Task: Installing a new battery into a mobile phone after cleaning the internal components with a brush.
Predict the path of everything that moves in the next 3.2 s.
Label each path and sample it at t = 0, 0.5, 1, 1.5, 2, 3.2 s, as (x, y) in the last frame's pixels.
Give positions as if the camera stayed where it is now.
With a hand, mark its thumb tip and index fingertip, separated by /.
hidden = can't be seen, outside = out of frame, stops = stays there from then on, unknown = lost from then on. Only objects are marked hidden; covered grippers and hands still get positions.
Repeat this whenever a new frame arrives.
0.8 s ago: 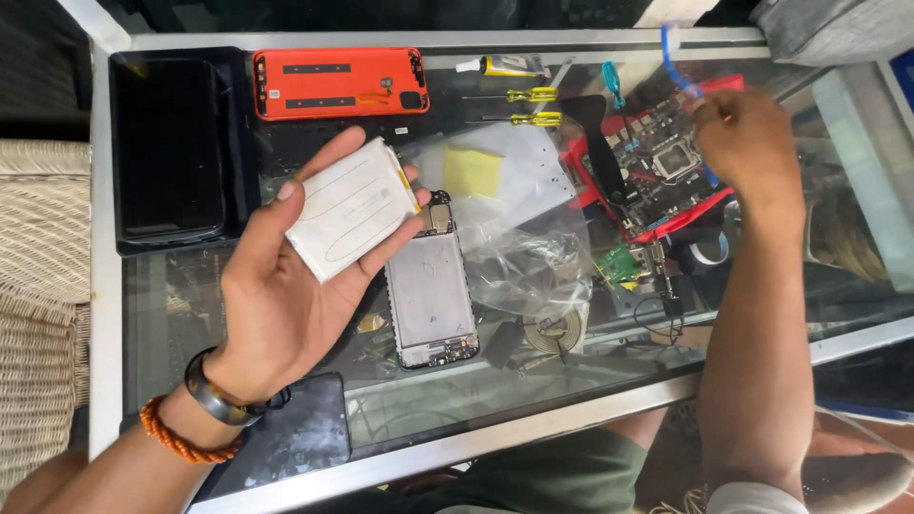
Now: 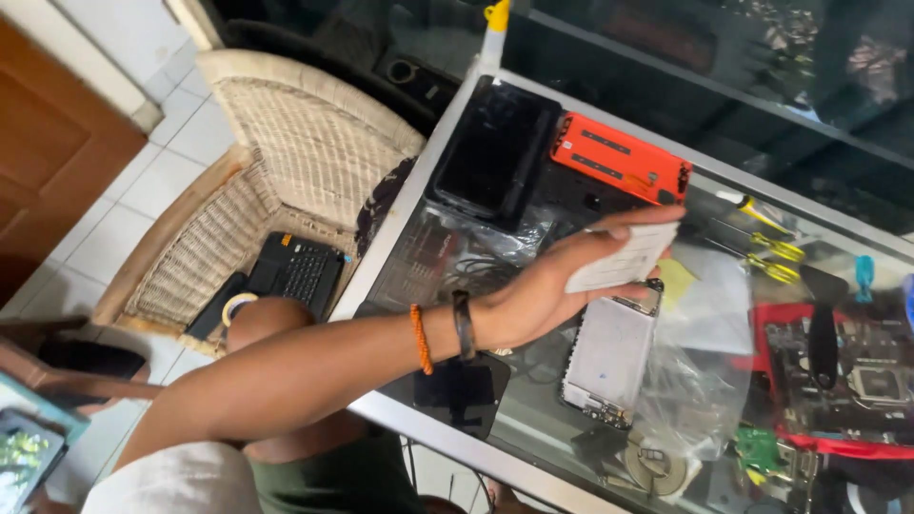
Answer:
white phone battery: (624, 257) (670, 336) (667, 340) (681, 329) (672, 336) (678, 339)
left hand: (627, 238)/(678, 211) (647, 382)/(727, 321) (637, 384)/(737, 314) (634, 402)/(699, 242) (630, 393)/(691, 270) (634, 381)/(695, 271)

